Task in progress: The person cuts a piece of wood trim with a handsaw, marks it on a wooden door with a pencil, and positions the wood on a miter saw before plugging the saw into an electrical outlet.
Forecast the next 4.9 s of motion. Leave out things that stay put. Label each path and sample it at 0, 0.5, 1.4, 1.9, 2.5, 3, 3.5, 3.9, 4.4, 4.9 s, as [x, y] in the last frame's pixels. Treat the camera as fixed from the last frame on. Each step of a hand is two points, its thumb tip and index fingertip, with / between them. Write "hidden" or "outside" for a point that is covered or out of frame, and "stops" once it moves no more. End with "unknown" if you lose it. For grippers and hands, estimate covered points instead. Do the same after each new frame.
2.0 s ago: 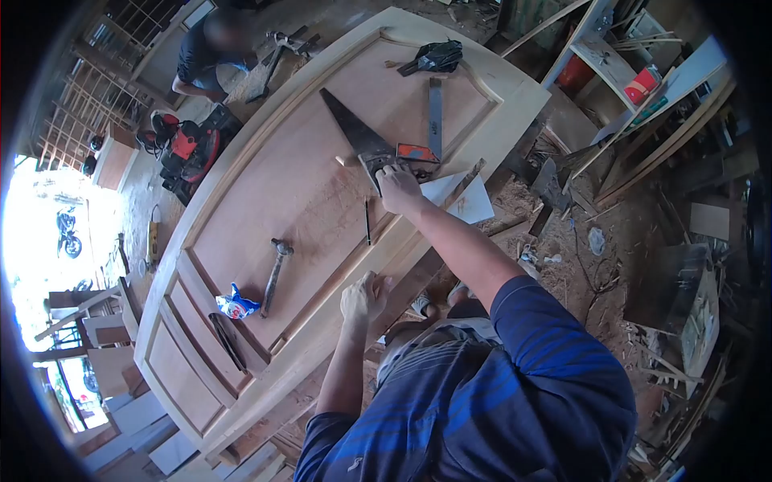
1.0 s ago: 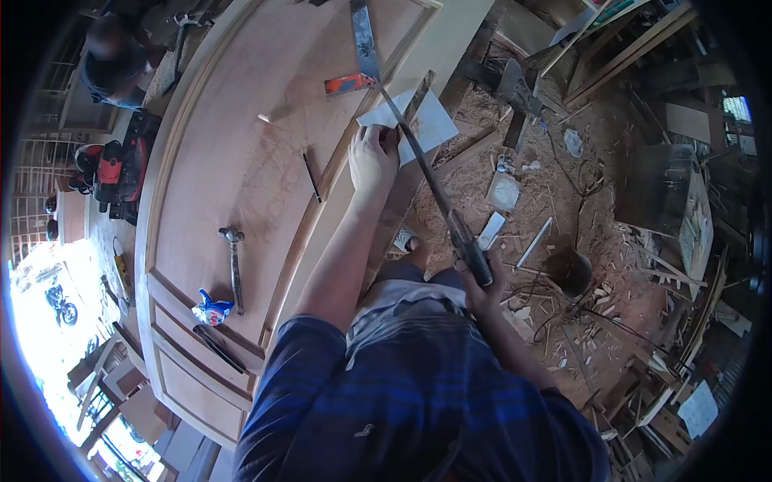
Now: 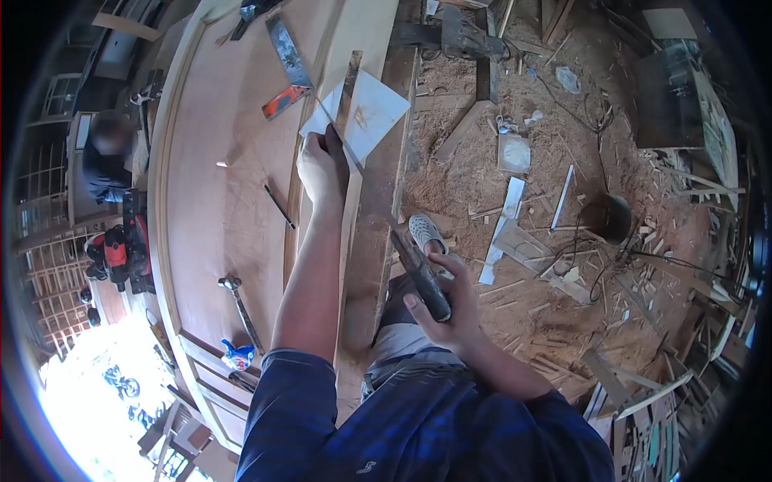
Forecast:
handsaw with dark handle: [388, 221] [393, 214] [392, 211] [377, 189] [383, 191] [374, 174] [363, 163] [358, 160] [378, 175] [388, 193]
long wood trim strip: [341, 271] [333, 292] [334, 305] [334, 305] [336, 301] [336, 304] [339, 307] [334, 310] stops
left hand: [330, 127]/[329, 147] [329, 127]/[328, 147] [331, 128]/[327, 146] [331, 127]/[329, 148] [330, 134]/[325, 146] [330, 128]/[326, 147] [330, 136]/[326, 159] [330, 146]/[329, 160] stops
right hand: [410, 296]/[429, 263] [417, 301]/[436, 250] [418, 292]/[434, 246] [400, 269]/[411, 221] [407, 273]/[422, 225] [390, 235]/[404, 192] [384, 239]/[400, 195] [376, 244]/[393, 200] [383, 259]/[407, 205] [397, 277]/[417, 220]

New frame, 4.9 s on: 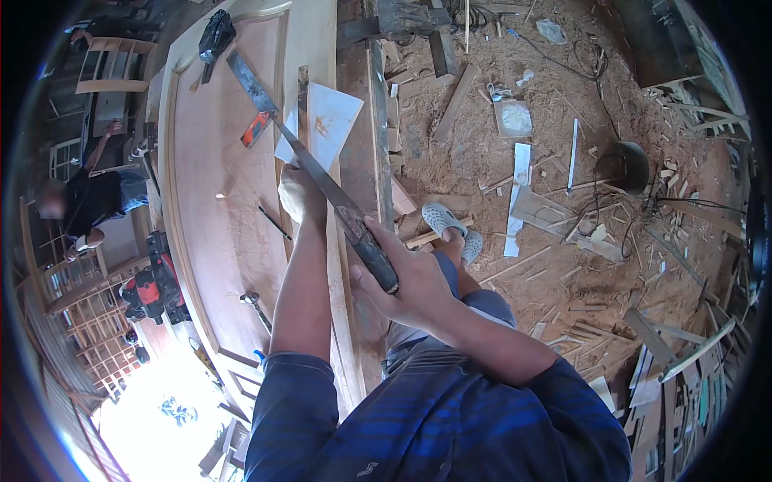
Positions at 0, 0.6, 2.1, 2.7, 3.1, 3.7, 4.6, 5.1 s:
handsaw with dark handle: [335, 196] [335, 195] [363, 222] [338, 202] [330, 205] [362, 234] [361, 229] [368, 228]
right hand: [357, 272]/[372, 214] [363, 264]/[372, 212] [398, 290]/[403, 242] [370, 265]/[377, 218] [354, 259]/[361, 211] [392, 288]/[398, 244] [401, 296]/[406, 256] [404, 292]/[410, 251]

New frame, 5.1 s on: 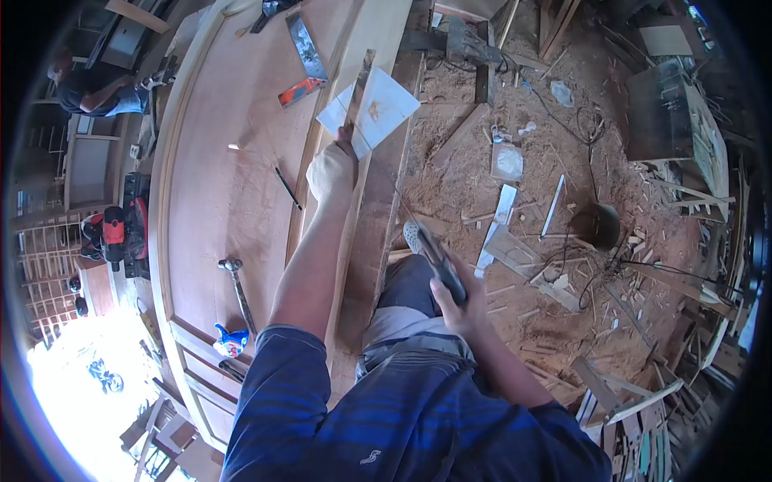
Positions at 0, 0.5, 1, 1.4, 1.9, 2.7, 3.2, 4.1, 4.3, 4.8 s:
handsaw with dark handle: [407, 210] [405, 205] [401, 196] [400, 198] [407, 202] [394, 180] [393, 190] [385, 170] [398, 196] [396, 192]
right hand: [429, 275]/[439, 239] [425, 261]/[433, 226] [422, 255]/[430, 223] [425, 266]/[430, 229] [428, 265]/[435, 230] [420, 243]/[424, 215] [419, 258]/[424, 228] [403, 223]/[409, 193] [424, 267]/[429, 231] [415, 246]/[421, 214]

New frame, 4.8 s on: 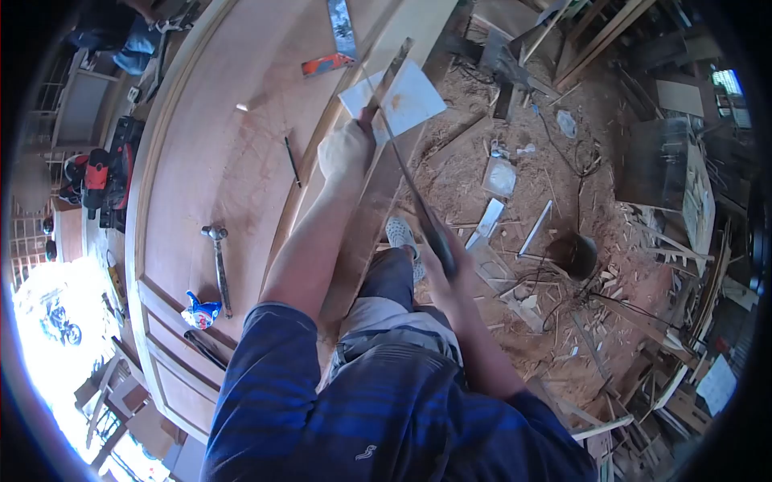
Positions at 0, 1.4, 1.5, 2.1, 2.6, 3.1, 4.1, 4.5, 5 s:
handsaw with dark handle: [413, 189] [412, 193] [391, 133] [383, 114] [392, 132] [393, 140] [391, 129] [401, 137] [421, 203]
long wood trim strip: [330, 271] [329, 257] [332, 254] [332, 253] [333, 254] [325, 251] [328, 254] stops
left hand: [366, 114]/[360, 142] [355, 107]/[354, 138] [357, 104]/[356, 136] [358, 102]/[357, 133] [358, 103]/[357, 133] [357, 103]/[356, 134] [362, 108]/[359, 136] [384, 140]/[361, 138] [372, 122]/[361, 137]
right hand: [422, 247]/[432, 216] [426, 255]/[426, 231] [402, 183]/[404, 167] [394, 169]/[399, 151] [402, 183]/[405, 173] [404, 195]/[409, 179] [400, 173]/[406, 156] [409, 190]/[420, 164] [432, 260]/[444, 224]

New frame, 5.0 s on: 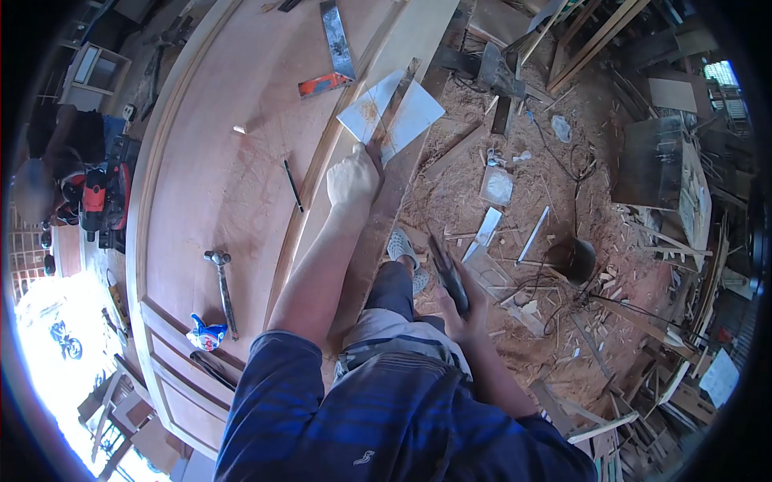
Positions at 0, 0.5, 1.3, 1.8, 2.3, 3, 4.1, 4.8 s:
handsaw with dark handle: [425, 229] [432, 224] [408, 160] [413, 180] [412, 182] [411, 185] [384, 118] [421, 207]
right hand: [438, 285]/[448, 249] [444, 288]/[451, 256] [420, 212]/[420, 201] [427, 241]/[427, 221] [427, 243]/[427, 220] [429, 245]/[429, 223] [401, 172]/[404, 158] [435, 263]/[433, 243]

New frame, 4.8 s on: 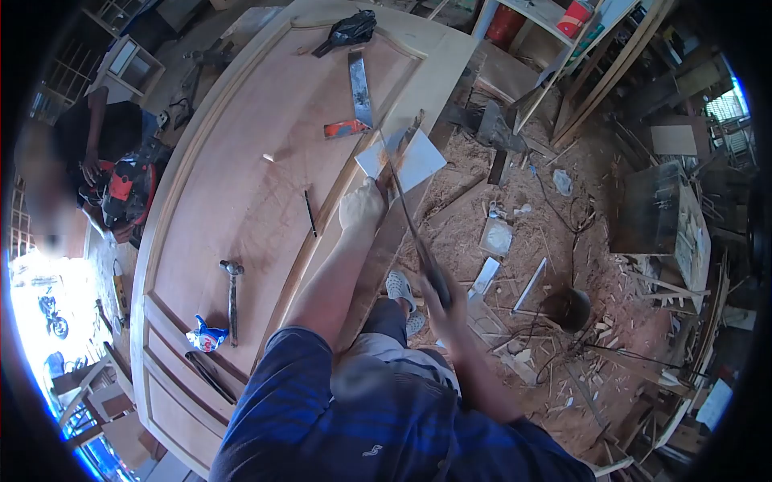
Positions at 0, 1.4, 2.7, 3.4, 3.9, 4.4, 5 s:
handsaw with dark handle: [415, 234] [511, 248] [355, 46] [343, 54] stops
long wood trim strip: [345, 301] [346, 295] [310, 280] [302, 300] [298, 305] [295, 310] [314, 280]
short wood trim offcut: [409, 134] [409, 134] [409, 134] [355, 90] [334, 85] stops
white square board: [402, 159] [402, 159] [402, 159] [402, 159] [407, 157] [316, 100] [296, 104]
left hand: [380, 182]/[371, 195] [386, 180]/[373, 189] [382, 169]/[372, 193] [386, 172]/[372, 193] [388, 178]/[370, 195] [383, 189]/[366, 196] [364, 222]/[352, 213]
right hand: [425, 285]/[425, 270] [510, 296]/[528, 264] [373, 81]/[360, 66] [378, 96]/[368, 82] [438, 172]/[401, 134] [343, 126]/[343, 107] [416, 104]/[425, 113]

